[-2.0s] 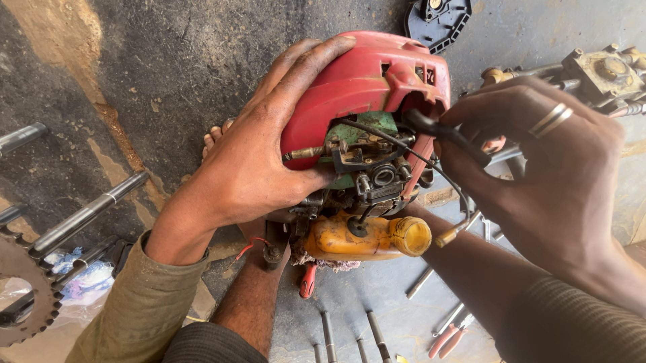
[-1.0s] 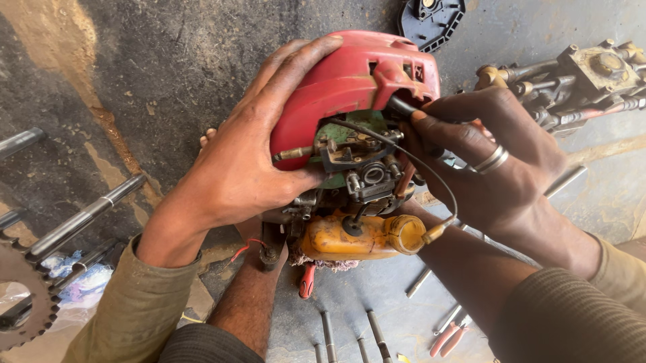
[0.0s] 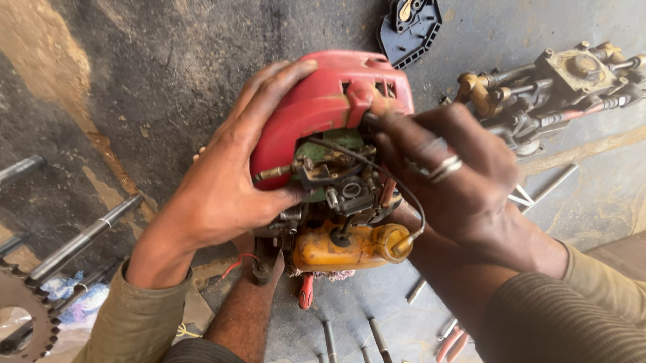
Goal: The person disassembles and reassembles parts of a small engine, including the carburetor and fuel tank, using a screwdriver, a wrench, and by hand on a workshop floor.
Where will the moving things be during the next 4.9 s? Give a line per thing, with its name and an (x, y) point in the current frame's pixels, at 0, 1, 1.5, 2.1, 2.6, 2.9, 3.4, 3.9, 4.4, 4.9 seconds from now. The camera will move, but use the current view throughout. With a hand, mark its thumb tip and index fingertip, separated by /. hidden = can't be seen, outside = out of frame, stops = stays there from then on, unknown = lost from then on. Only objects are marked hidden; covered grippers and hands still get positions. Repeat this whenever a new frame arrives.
black rubber elbow hose: (372, 121) (381, 123) (366, 115) (359, 118) (357, 117) (356, 116) (358, 116) (357, 115) (369, 137) (365, 132)
left hand: (313, 197)/(311, 65) (310, 195)/(306, 67) (310, 195)/(305, 69) (312, 206)/(309, 63) (306, 207)/(312, 67) (306, 205)/(307, 63) (306, 205)/(306, 60) (305, 207)/(307, 63) (322, 222)/(301, 60) (324, 220)/(304, 66)
right hand: (381, 140)/(386, 108) (379, 159)/(371, 126) (374, 147)/(364, 123) (364, 127)/(372, 113) (347, 136)/(325, 62) (344, 133)/(326, 62) (359, 122)/(382, 102) (345, 117)/(355, 91) (365, 116)/(387, 96) (376, 158)/(376, 131)

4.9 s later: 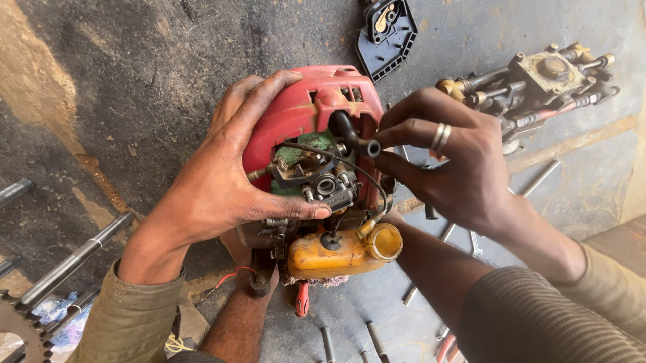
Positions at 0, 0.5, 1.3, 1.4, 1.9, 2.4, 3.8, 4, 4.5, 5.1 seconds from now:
black rubber elbow hose: (352, 136) (349, 126) (343, 122) (354, 136) (349, 128) (348, 124) (355, 128) (347, 129) stops
right hand: (365, 160)/(363, 135) (358, 145)/(361, 119) (365, 157)/(342, 131) (355, 154)/(347, 126) (362, 154)/(362, 134) (353, 156)/(348, 136) (374, 161)/(366, 135) (369, 154)/(356, 126) (390, 145)/(341, 140) (382, 135)/(337, 135)

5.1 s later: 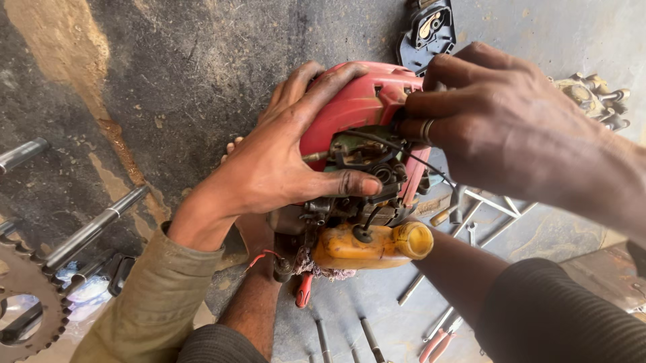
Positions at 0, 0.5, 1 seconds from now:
right hand: (435, 133)/(389, 128) (436, 153)/(407, 130) (423, 149)/(416, 123)

